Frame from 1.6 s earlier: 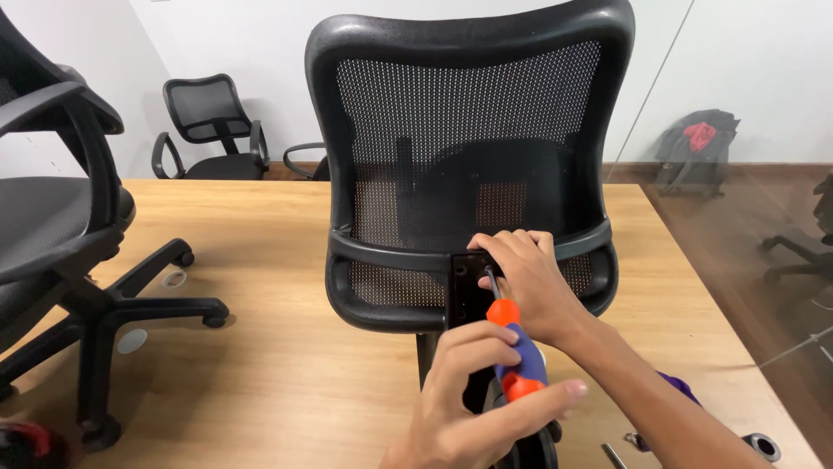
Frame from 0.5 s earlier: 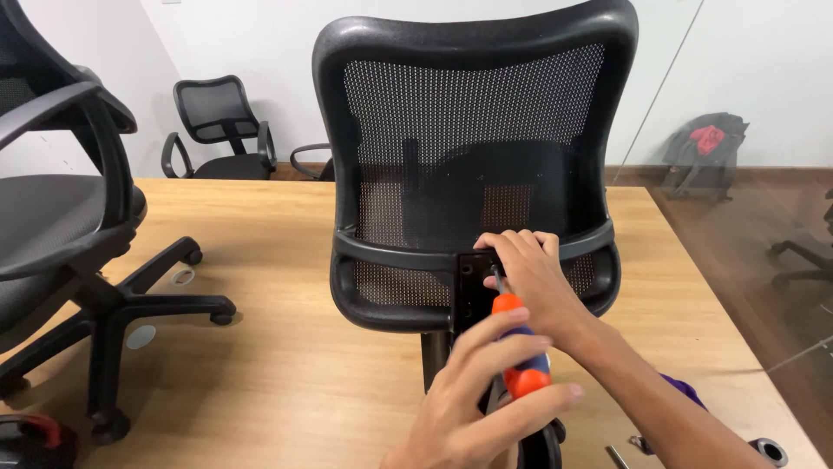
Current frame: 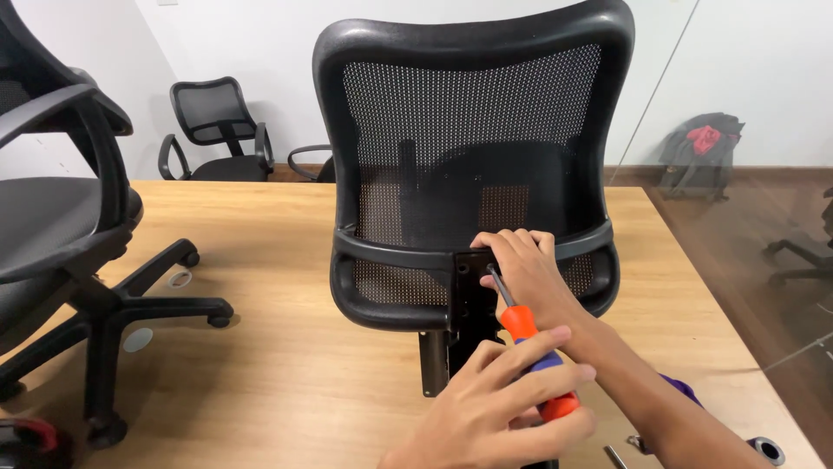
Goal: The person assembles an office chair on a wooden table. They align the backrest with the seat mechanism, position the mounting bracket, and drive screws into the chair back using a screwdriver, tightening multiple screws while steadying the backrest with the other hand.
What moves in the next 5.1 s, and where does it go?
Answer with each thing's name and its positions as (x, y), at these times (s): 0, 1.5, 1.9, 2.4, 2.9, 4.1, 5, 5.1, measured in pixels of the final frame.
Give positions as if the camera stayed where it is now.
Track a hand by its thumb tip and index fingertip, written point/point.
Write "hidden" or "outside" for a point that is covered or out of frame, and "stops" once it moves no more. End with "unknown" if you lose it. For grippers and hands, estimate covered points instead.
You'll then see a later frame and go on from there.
orange and blue screwdriver: (534, 352) (526, 349) (518, 340) (505, 335) (507, 332) (513, 338) (527, 345) (523, 341)
left hand: (545, 413)/(581, 420) (561, 425)/(576, 415) (544, 405)/(578, 393) (533, 394)/(552, 396) (528, 391)/(561, 390) (535, 380)/(548, 374) (571, 405)/(583, 387) (572, 408)/(580, 387)

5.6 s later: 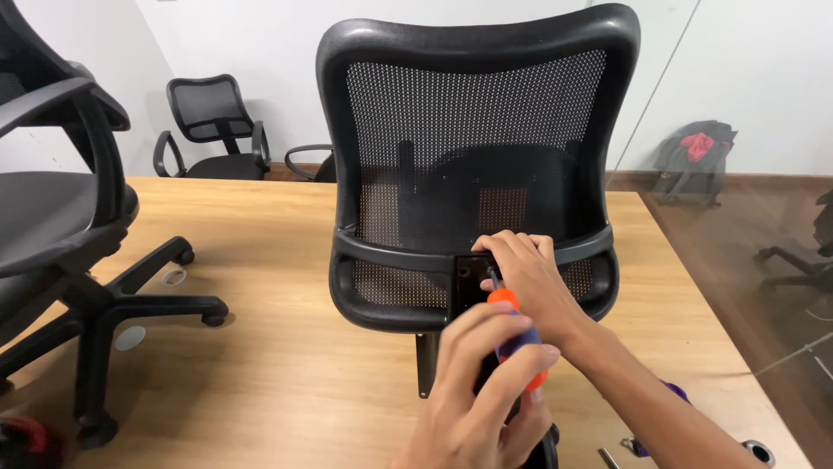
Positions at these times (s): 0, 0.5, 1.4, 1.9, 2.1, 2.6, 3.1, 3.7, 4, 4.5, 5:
orange and blue screwdriver: (513, 334) (524, 338) (525, 349) (505, 347) (501, 344) (529, 358) (521, 353) (520, 359) (523, 354) (525, 365) (510, 362)
left hand: (537, 392)/(549, 355) (533, 380)/(546, 362) (539, 415)/(566, 380) (566, 431)/(547, 393) (532, 384)/(537, 380) (566, 427)/(590, 414) (557, 411)/(560, 397) (551, 427)/(575, 404) (562, 407)/(581, 384) (557, 446)/(571, 424) (574, 428)/(547, 407)

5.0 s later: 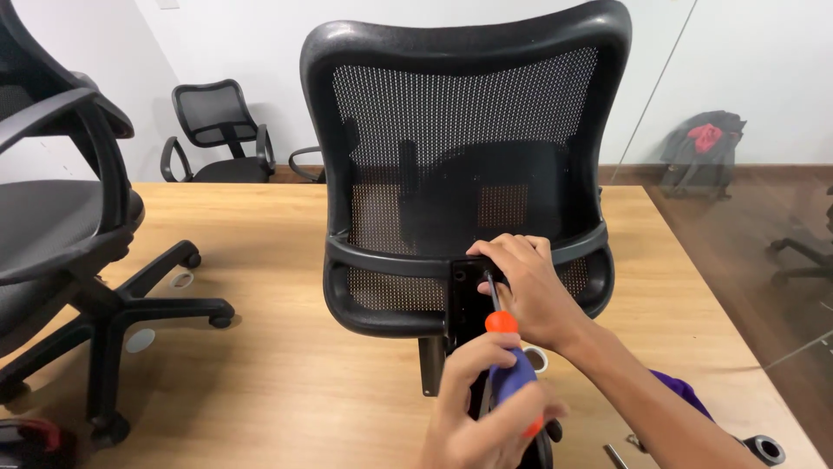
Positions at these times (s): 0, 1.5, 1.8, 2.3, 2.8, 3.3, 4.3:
orange and blue screwdriver: (510, 361) (521, 372) (526, 392) (528, 445) (521, 444) (690, 460) (715, 418)
black mesh chair backrest: (467, 175) (461, 180) (462, 191) (459, 212) (457, 208) (447, 209) (447, 209)
small dark screw: (488, 274) (487, 281) (488, 299) (489, 330) (509, 316) stops
left hand: (576, 427)/(547, 406) (544, 432)/(546, 406) (561, 463)/(564, 436) outside outside outside (724, 434)/(719, 410)
right hand: (491, 287)/(472, 255) (487, 294)/(471, 260) (487, 311)/(472, 276) (502, 344)/(473, 307) (512, 339)/(491, 291) (649, 341)/(634, 299) outside

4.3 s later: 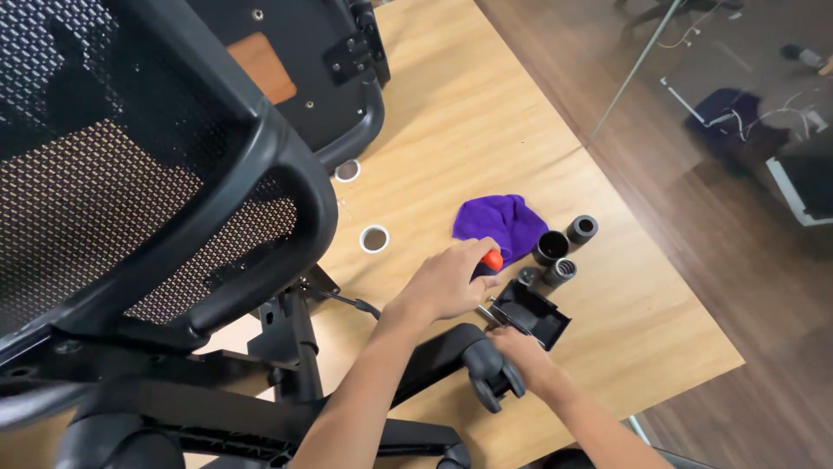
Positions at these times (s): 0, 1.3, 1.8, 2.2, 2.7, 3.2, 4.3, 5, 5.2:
orange and blue screwdriver: (489, 264) (465, 265) (436, 248) hidden outside outside outside outside outside
black mesh chair backrest: (91, 156) (91, 156) (91, 156) (91, 156) (91, 156) (91, 156) (109, 31) (108, 34) (121, 48)
small dark screw: hidden hidden hidden hidden (75, 349) (27, 323) outside outside outside
left hand: (497, 279)/(493, 254) (474, 284)/(473, 257) (448, 252)/(447, 228) unknown
right hand: (492, 365)/(483, 351) (509, 346)/(496, 324) (506, 217)/(492, 200) (336, 276)/(321, 216) (95, 351)/(42, 341) (55, 326)/outside (3, 312)/outside (6, 293)/outside (20, 299)/outside

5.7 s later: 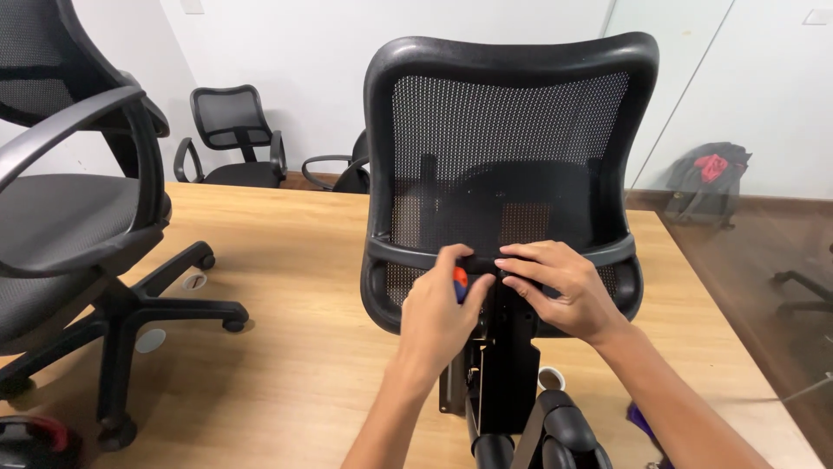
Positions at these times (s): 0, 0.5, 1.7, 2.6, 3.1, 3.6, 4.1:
orange and blue screwdriver: (459, 284) (437, 277) (490, 304) (523, 297) (508, 288) (491, 267) (487, 264)
left hand: (493, 279)/(470, 248) (435, 277)/(412, 242) (510, 321)/(499, 306) (539, 331)/(566, 331) (545, 330)/(540, 295) (479, 279)/(517, 250) (490, 276)/(499, 248)
right hand: (509, 282)/(503, 262) (513, 286)/(502, 265) (511, 283)/(502, 261) (506, 287)/(500, 252) (508, 286)/(501, 251) (513, 267)/(507, 243) (507, 265)/(503, 241)

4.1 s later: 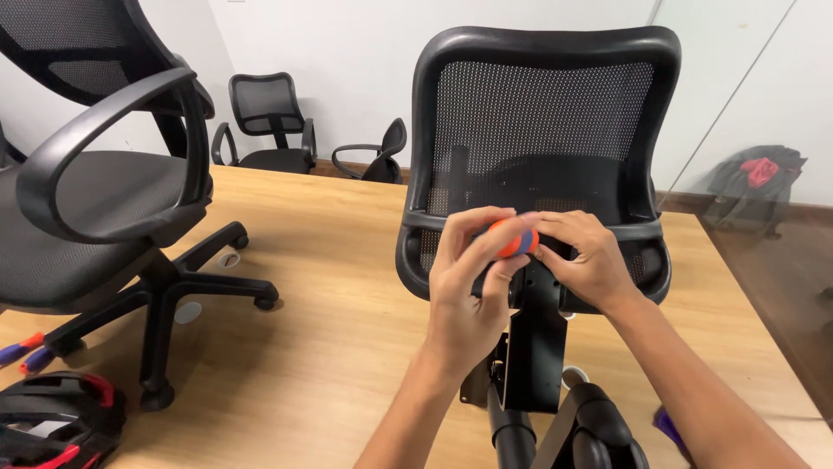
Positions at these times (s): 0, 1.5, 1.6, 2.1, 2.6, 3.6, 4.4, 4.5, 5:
orange and blue screwdriver: (519, 240) (546, 269) (540, 265) (561, 273) (546, 268) (500, 260) (497, 271) stops
left hand: (521, 252)/(533, 224) (579, 302)/(565, 269) (561, 288)/(555, 264) (567, 289)/(574, 253) (545, 275)/(550, 246) (513, 276)/(479, 249) (533, 269)/(505, 263) stops
right hand: (535, 249)/(532, 225) (534, 258)/(530, 227) (535, 252)/(531, 224) (544, 261)/(533, 214) (537, 260)/(525, 225) (535, 256)/(525, 241) (533, 257)/(531, 243) (535, 257)/(531, 245) (528, 261)/(527, 238)

